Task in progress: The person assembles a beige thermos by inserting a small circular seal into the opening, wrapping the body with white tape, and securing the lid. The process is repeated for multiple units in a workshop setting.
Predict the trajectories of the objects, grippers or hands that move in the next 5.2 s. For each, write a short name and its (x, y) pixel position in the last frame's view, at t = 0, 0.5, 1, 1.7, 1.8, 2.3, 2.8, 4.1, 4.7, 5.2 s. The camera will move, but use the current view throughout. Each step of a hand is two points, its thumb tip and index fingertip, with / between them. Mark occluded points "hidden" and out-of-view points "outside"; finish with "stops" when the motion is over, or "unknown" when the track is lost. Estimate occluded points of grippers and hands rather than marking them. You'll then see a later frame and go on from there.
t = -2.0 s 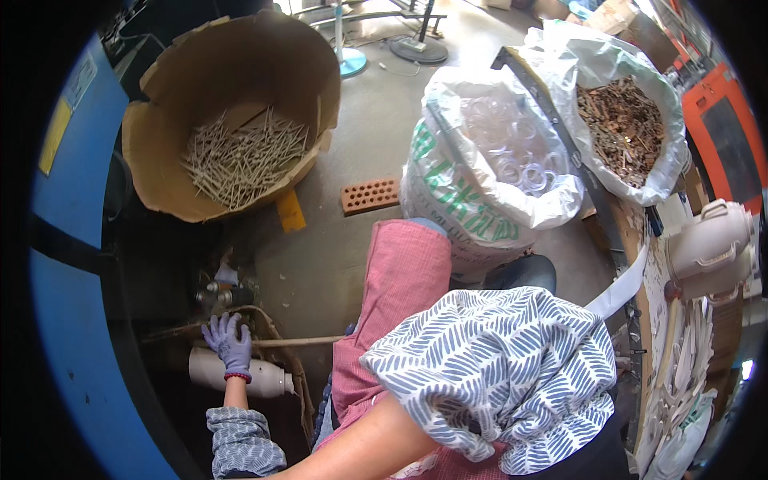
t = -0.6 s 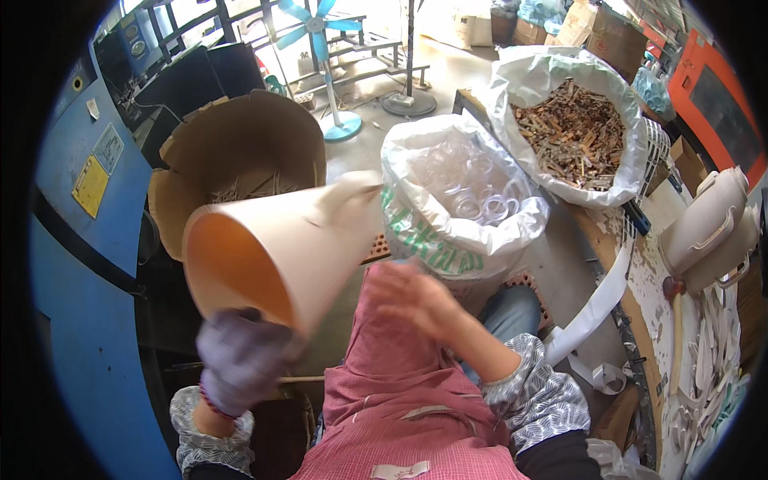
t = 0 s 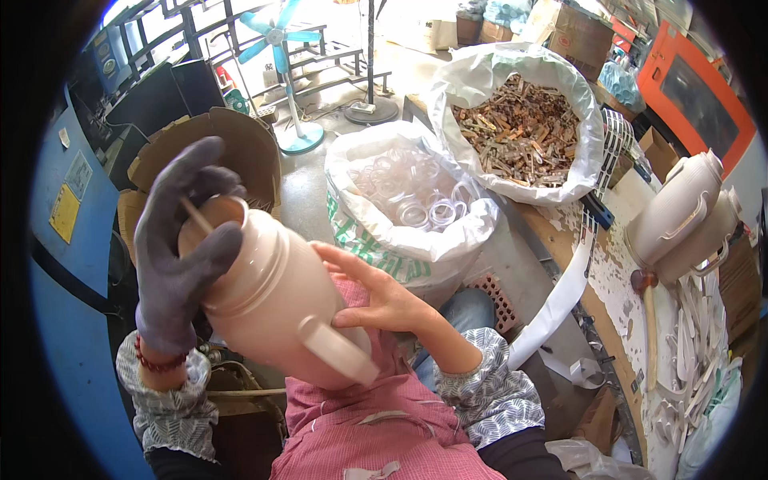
beige thermos body: (288, 306) (234, 328) (248, 342) (324, 222) (404, 300) (395, 238) (394, 243) (386, 314) (388, 317) (370, 330)
beige plastic sprue stick: (198, 218) (136, 329) (152, 376) (276, 207) (221, 170) hidden hidden hidden hidden hidden
clear seal ring: hidden hidden (435, 210) (533, 224) (556, 221) (507, 215) hidden hidden hidden hidden
small black label sticker: hidden hidden hidden hidden hidden hidden hidden hidden (386, 294) (332, 309)
left hand: (241, 245)/(191, 136) (157, 334)/(151, 307) (200, 362)/(188, 345) (324, 191)/(319, 139) (430, 259)/(466, 206) (492, 272)/(510, 183) (476, 311)/(504, 240) (380, 249)/(381, 210) (377, 281)/(386, 241) (394, 271)/(383, 238)
right hand: (337, 317)/(320, 244) (394, 208)/(393, 204) (436, 211)/(433, 202) (530, 233)/(524, 209) (559, 240)/(558, 195) (505, 241)/(496, 229) (475, 295)/(472, 280) (507, 299)/(512, 295) (398, 290)/(403, 291) (384, 318)/(386, 286)

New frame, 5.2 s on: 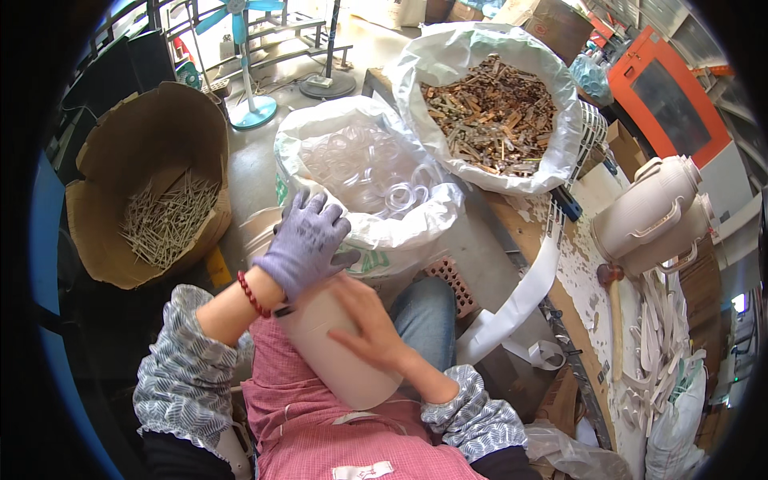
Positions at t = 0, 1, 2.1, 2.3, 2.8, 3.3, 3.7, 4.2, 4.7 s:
beige thermos body: (326, 330) (357, 382) (362, 392) (370, 387) (353, 373) (347, 387) (323, 367) (322, 369) (388, 392)
copper handle trim piece: hidden (370, 272) (352, 326) hidden hidden hidden hidden hidden hidden
copper handle trim piece: hidden hidden hidden hidden (449, 191) (359, 342) (336, 403) (333, 406) hidden
left hand: (349, 266)/(336, 228) (359, 298)/(355, 271) (351, 332)/(346, 334) (355, 359)/(353, 340) (334, 312)/(348, 281) (340, 358)/(343, 335) (320, 425)/(319, 383) (320, 429)/(314, 387) (339, 375)/(344, 331)
right hand: (341, 318)/(341, 283) (379, 261)/(373, 256) (368, 314)/(375, 306) (485, 172)/(482, 167) (444, 187)/(452, 185) (361, 350)/(354, 336) (354, 412)/(349, 403) (348, 414)/(340, 406) (419, 387)/(423, 358)

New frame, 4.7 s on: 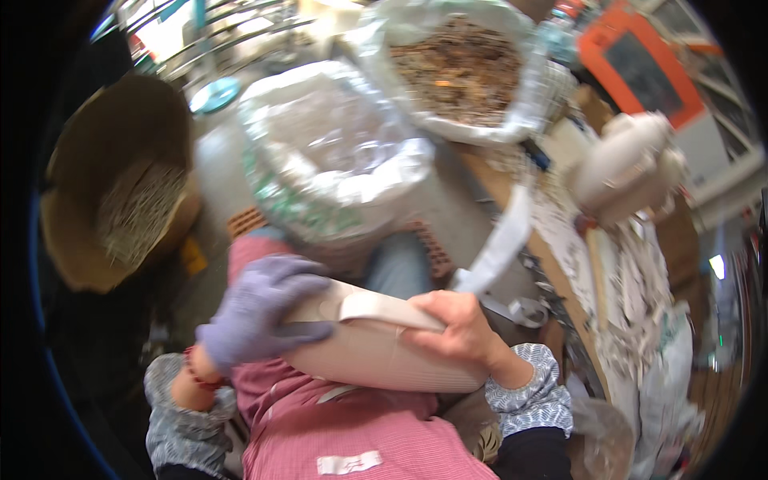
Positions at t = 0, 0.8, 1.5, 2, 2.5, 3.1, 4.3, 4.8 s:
beige thermos body: (378, 346) (410, 275) (392, 210) (276, 199) (321, 239) (306, 218) (257, 257) (318, 244)
copper handle trim piece: hidden (432, 203) (371, 136) (213, 146) (264, 170) hidden (327, 199) hidden
round beige base cap: hidden hidden (501, 395) (372, 390) (452, 210) (483, 213) (368, 362) (381, 347)
left hand: (326, 333)/(328, 285) (330, 200)/(337, 194) (273, 175)/(290, 185) (151, 226)/(174, 230) (191, 239)/(210, 244) (134, 221)/(148, 190) (254, 122)/(247, 136) (326, 128)/(318, 132)
right hand: (409, 339)/(409, 308) (495, 419)/(500, 419) (539, 397)/(531, 390) (396, 420)/(370, 392) (440, 244)/(451, 212) (465, 232)/(454, 219) (598, 301)/(602, 302) (647, 300)/(644, 302)

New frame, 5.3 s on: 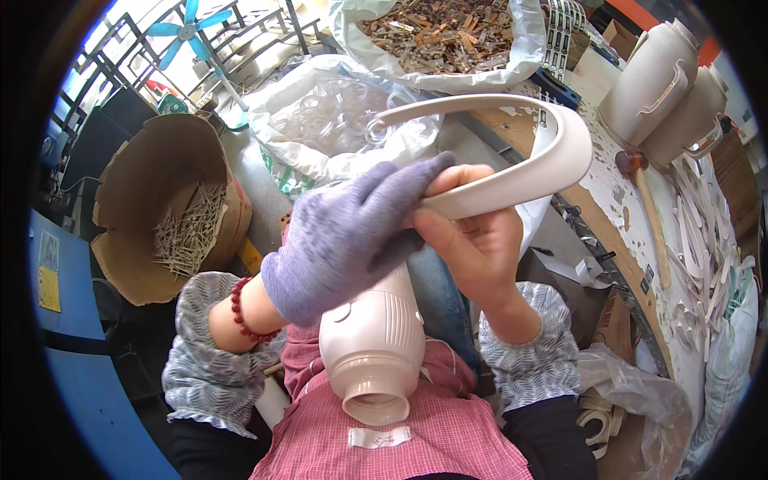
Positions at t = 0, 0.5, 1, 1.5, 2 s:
beige thermos body: (372, 324) (372, 324) (383, 321) (380, 326) (528, 121)
U-shaped beige carrying handle: (564, 138) (371, 173) (316, 211) (314, 189) (477, 252)
left hand: (414, 237)/(434, 159) (314, 286)/(320, 270) (319, 311)/(328, 315) (310, 291)/(317, 288) (297, 195)/(318, 168)
right hand: (435, 217)/(452, 172) (413, 272)/(400, 263) (386, 283)/(381, 272) (401, 253)/(377, 259) (606, 93)/(576, 86)

